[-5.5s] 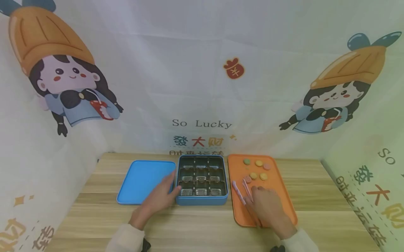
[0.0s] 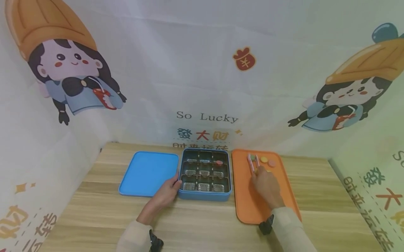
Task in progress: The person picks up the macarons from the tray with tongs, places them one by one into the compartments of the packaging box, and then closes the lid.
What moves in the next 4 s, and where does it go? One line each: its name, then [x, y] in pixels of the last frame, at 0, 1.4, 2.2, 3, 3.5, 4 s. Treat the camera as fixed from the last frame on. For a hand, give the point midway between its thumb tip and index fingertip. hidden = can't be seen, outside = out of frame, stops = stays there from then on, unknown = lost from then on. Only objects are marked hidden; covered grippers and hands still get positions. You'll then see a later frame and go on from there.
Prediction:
pink tongs: [254, 166] [255, 166] [235, 161] [216, 164] [222, 163] hidden
green macaron: [253, 158] [253, 158] [230, 150] [210, 155] [204, 161] [204, 161]
right hand: [247, 171] [248, 172] [231, 167] [214, 168] [221, 167] unknown

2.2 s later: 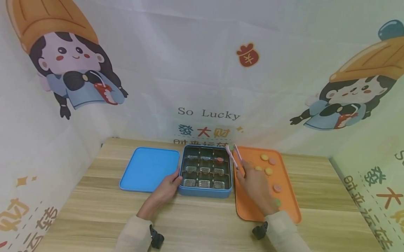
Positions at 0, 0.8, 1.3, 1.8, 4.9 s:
pink tongs: [236, 158] [217, 161] [223, 161] hidden hidden
green macaron: [231, 148] [211, 152] [205, 158] stops
right hand: [231, 164] [215, 165] [221, 164] unknown

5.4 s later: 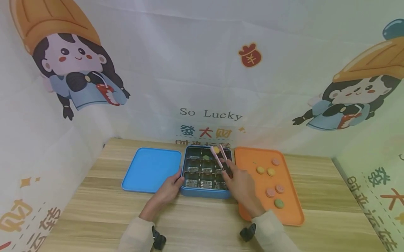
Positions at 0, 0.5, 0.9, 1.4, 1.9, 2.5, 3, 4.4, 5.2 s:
pink tongs: [222, 158] [208, 160] [201, 163] [201, 163] [207, 160] [228, 160] [250, 164] [264, 177] [253, 171]
yellow macaron: [216, 150] [202, 152] [197, 155] [196, 155] stops
yellow macaron: [261, 170] [261, 170] [261, 170] [261, 170] [261, 170] [261, 170] hidden [260, 168] [248, 161]
right hand: [219, 162] [207, 164] [202, 166] [201, 165] [207, 164] [227, 165] [245, 169] [256, 181] [247, 180]

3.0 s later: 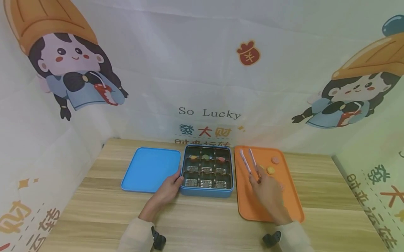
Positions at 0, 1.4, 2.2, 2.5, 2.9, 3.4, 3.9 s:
pink tongs: [250, 163] [263, 176] [252, 169] [247, 168] [239, 171] [232, 175] [230, 175]
yellow macaron: hidden [260, 167] [248, 160] [240, 159] [232, 161] [226, 165] [224, 166]
right hand: [244, 167] [256, 180] [247, 179] [241, 176] [236, 174] [231, 177] [229, 178]

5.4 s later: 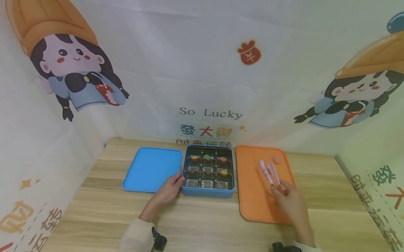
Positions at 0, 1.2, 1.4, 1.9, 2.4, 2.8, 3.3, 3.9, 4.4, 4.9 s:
pink tongs: [271, 175] [281, 181] [281, 181] [276, 178] [259, 169] [237, 165] [216, 167] [219, 171] [220, 174] [224, 172]
yellow macaron: [273, 170] [273, 170] [276, 170] [272, 167] [251, 157] [227, 153] [206, 156] [209, 163] [210, 166] [207, 171]
right hand: [264, 179] [276, 186] [276, 185] [273, 183] [257, 174] [237, 170] [220, 171] [222, 175] [223, 177] [227, 175]

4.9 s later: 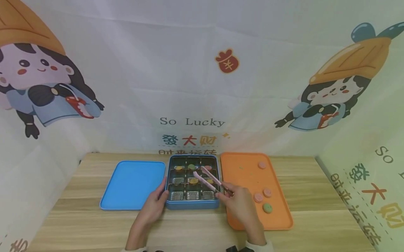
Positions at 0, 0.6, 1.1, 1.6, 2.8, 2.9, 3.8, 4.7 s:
pink tongs: [210, 181] [249, 177] [279, 196] [278, 200] [249, 168] [249, 167] [236, 166] [213, 168]
pink macaron: [267, 192] [267, 192] [267, 192] [267, 192] [241, 157] [239, 156] [226, 153] [204, 157]
right hand: [213, 184] [250, 183] [278, 197] [279, 202] [249, 176] [247, 175] [235, 172] [215, 176]

